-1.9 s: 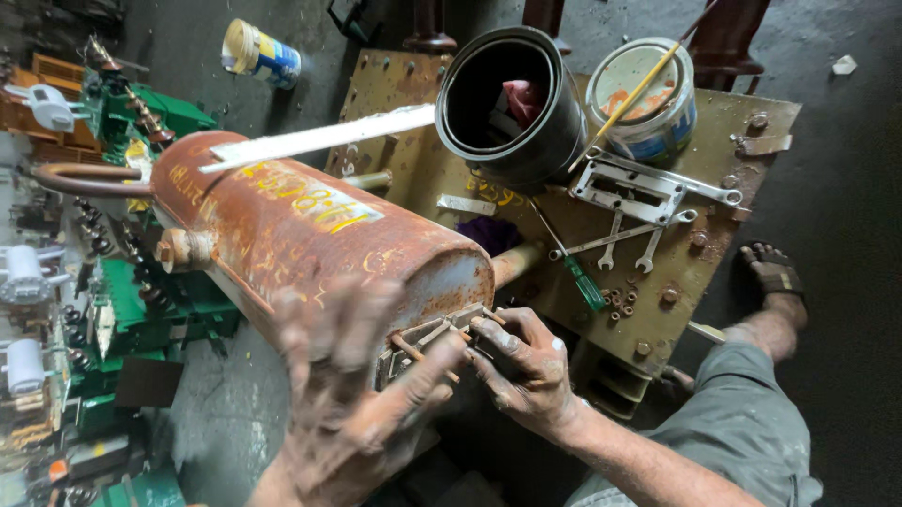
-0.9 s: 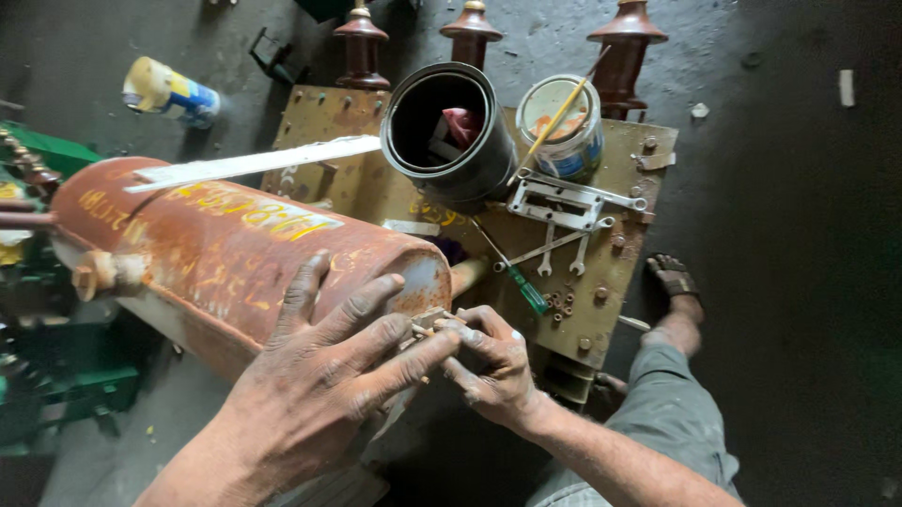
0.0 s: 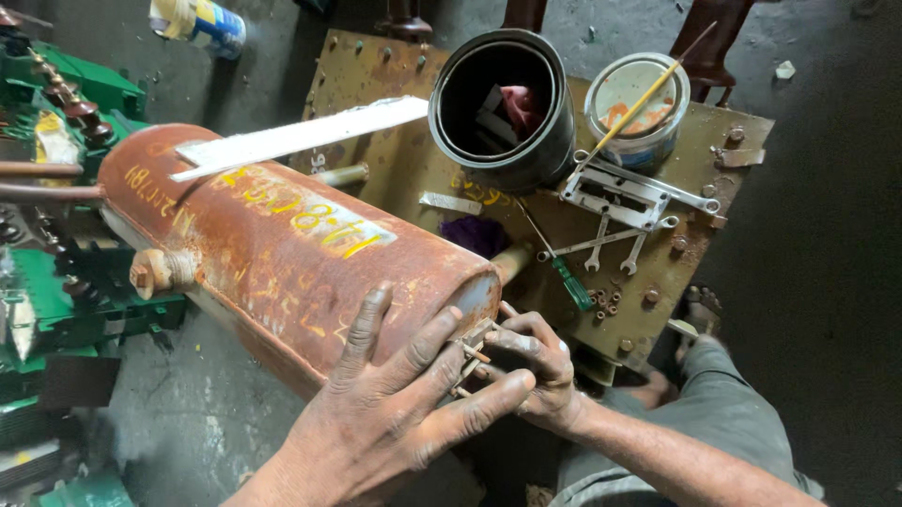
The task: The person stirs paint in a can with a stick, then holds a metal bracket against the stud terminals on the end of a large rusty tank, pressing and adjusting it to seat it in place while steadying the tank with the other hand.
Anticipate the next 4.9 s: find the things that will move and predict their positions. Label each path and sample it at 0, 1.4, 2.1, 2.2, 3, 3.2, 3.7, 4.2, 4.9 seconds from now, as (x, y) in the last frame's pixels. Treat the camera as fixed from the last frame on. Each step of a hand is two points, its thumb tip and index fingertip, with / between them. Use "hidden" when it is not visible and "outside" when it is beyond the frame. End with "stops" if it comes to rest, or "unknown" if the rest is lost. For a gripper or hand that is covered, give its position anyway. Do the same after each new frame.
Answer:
silver slotted metal bracket: (616, 193) (646, 294) (473, 420) (473, 414) (470, 394) (484, 393) (471, 407) (478, 440) (478, 391)
left hand: (463, 413)/(525, 377) (464, 409)/(519, 344) (443, 430)/(507, 355) (442, 439)/(508, 357) (413, 405)/(492, 341) (426, 413)/(504, 348) (450, 423)/(511, 343) (443, 434)/(523, 357) (424, 414)/(503, 345)
right hand: (478, 374)/(490, 335) (625, 297)/(699, 246) (449, 430)/(501, 381) (445, 430)/(495, 370) (603, 446)/(618, 316) (668, 476)/(661, 355) (634, 488)/(596, 344) (605, 404)/(587, 305) (711, 474)/(710, 368)

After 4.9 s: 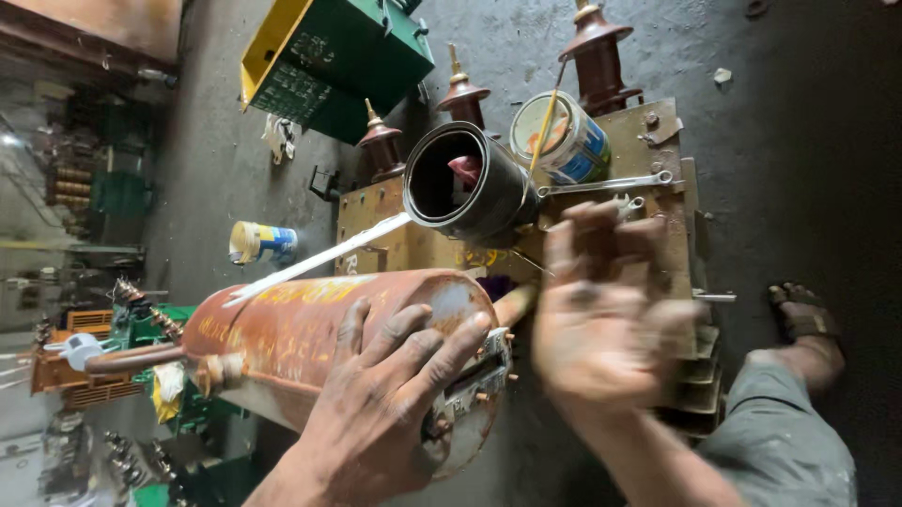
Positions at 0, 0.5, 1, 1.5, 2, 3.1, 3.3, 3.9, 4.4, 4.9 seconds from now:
silver slotted metal bracket: (472, 380) (457, 397) (468, 379) (487, 375) (489, 355) (478, 330) stops
small rusty nut: hidden hidden hidden hidden hidden (524, 326) (510, 332) (514, 330) (501, 305) (500, 314)
left hand: (442, 435)/(468, 320) (429, 435)/(479, 335) (448, 424)/(456, 362) (475, 417)/(473, 362) (458, 402)/(466, 355) (458, 397)/(484, 340) (461, 393)/(483, 337) (463, 398)/(480, 338) (470, 398)/(479, 341) (475, 400)/(486, 322)
right hand: (684, 344)/(631, 250) (542, 341)/(524, 271) (540, 347)/(515, 272) (636, 293)/(640, 274) (644, 317)/(639, 301) (554, 360)/(542, 354) (538, 359)/(523, 350) (541, 356)/(534, 349) (528, 353)/(519, 329) (630, 310)/(616, 287)

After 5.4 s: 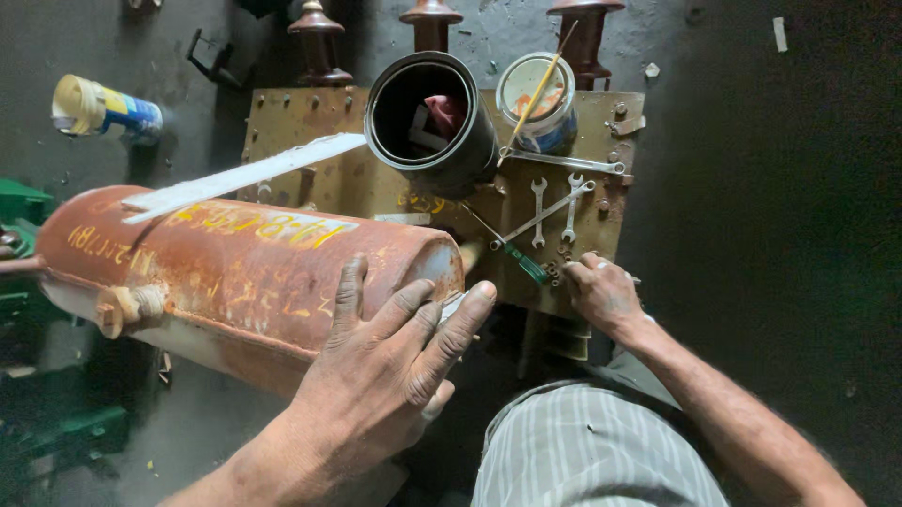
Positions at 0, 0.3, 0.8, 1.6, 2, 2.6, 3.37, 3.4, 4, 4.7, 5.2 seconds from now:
left hand: (447, 388)/(482, 281) (436, 387)/(473, 281) (433, 388)/(459, 265) (433, 389)/(457, 263) (427, 388)/(450, 263) (442, 382)/(457, 266) (440, 382)/(468, 266) (440, 382)/(469, 266) (435, 385)/(478, 273) (428, 379)/(480, 272) (429, 372)/(481, 283)
right hand: (562, 275)/(564, 271) (520, 352)/(521, 337) (444, 355)/(448, 341) (447, 351)/(447, 328) (440, 353)/(443, 319) (469, 366)/(452, 324) (552, 273)/(550, 257) (554, 274)/(551, 256) (464, 375)/(444, 372) (441, 389)/(442, 371) (430, 390)/(440, 381)

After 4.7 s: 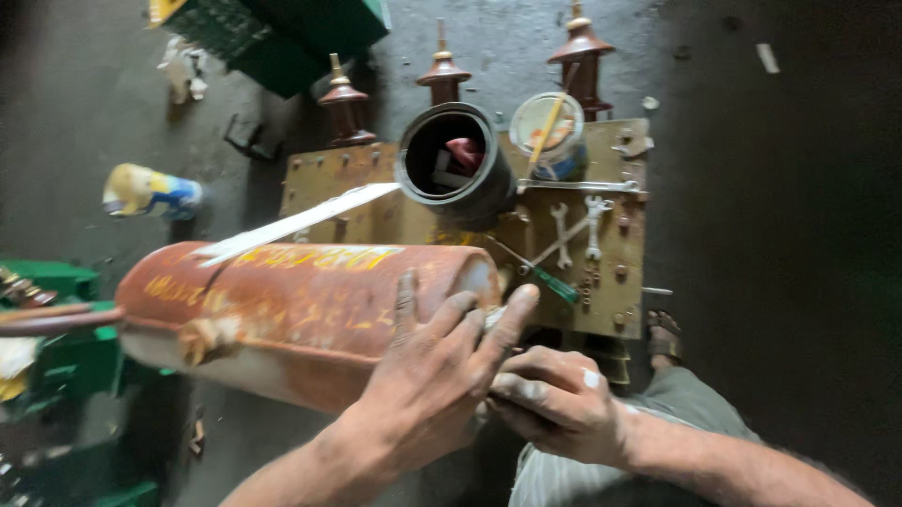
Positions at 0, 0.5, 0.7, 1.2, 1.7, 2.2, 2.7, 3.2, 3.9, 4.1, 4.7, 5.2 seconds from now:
left hand: (480, 395)/(522, 283) (481, 388)/(524, 293) (492, 371)/(531, 290) (490, 380)/(534, 290) (486, 381)/(524, 282) (483, 384)/(519, 281) (484, 386)/(518, 284) (487, 382)/(530, 288) (486, 378)/(524, 284) (490, 379)/(524, 283) stops
right hand: (495, 403)/(496, 381) (485, 403)/(495, 390) (536, 369)/(542, 345) (592, 272)/(585, 264) (550, 326)/(544, 316) (517, 326)/(512, 323) (515, 340)/(512, 319) (605, 258)/(596, 246) (570, 307)/(566, 302) (543, 373)/(532, 366) (521, 373)/(511, 363) (521, 367)/(513, 358)

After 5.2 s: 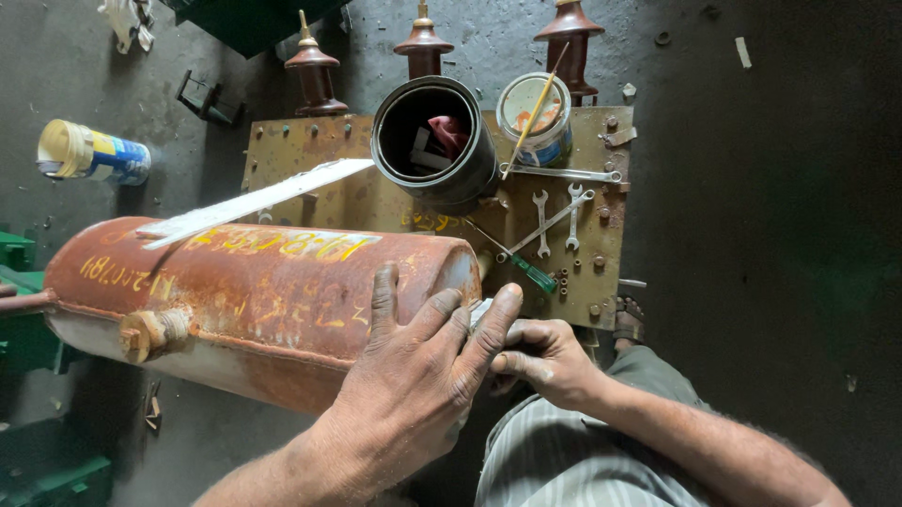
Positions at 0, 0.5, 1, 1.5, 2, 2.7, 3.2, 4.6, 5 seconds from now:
right hand: (498, 361)/(489, 351) (488, 375)/(492, 356) (481, 381)/(485, 354) (491, 376)/(491, 355) (565, 277)/(558, 265) (562, 274)/(560, 261) (551, 315)/(540, 305) (496, 360)/(503, 342) (494, 359)/(504, 341)

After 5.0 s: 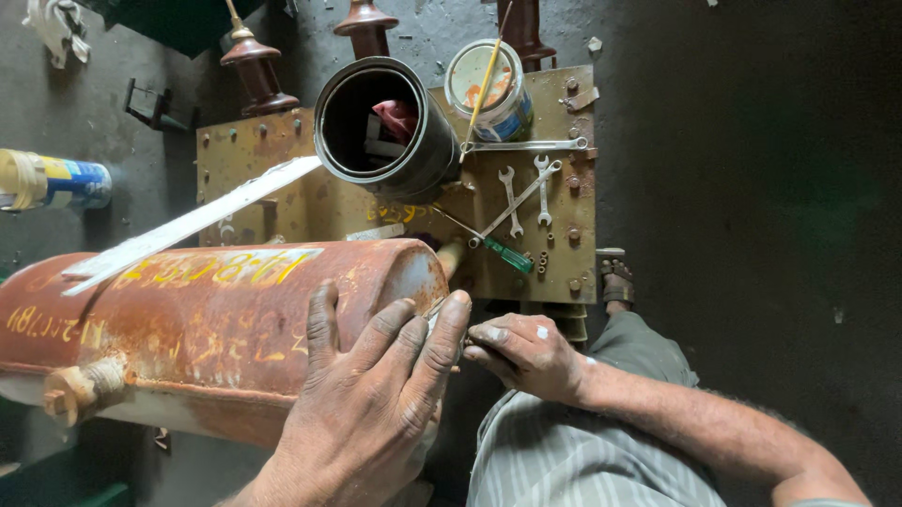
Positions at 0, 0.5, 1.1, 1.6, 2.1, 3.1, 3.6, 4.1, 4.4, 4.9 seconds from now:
left hand: (429, 397)/(446, 290) (425, 391)/(449, 290) (434, 385)/(453, 289) (430, 393)/(453, 290) (431, 388)/(453, 288) (440, 388)/(456, 284) (433, 390)/(453, 281) (435, 392)/(456, 284) (433, 394)/(456, 286) (431, 392)/(466, 297)
right hand: (469, 354)/(475, 335) (473, 355)/(472, 333) (524, 301)/(524, 286) (548, 278)/(540, 263) (484, 309)/(480, 286) (485, 305)/(486, 296) (491, 303)/(489, 286) (483, 315)/(485, 290) (479, 292)/(472, 312) (465, 313)/(472, 297)

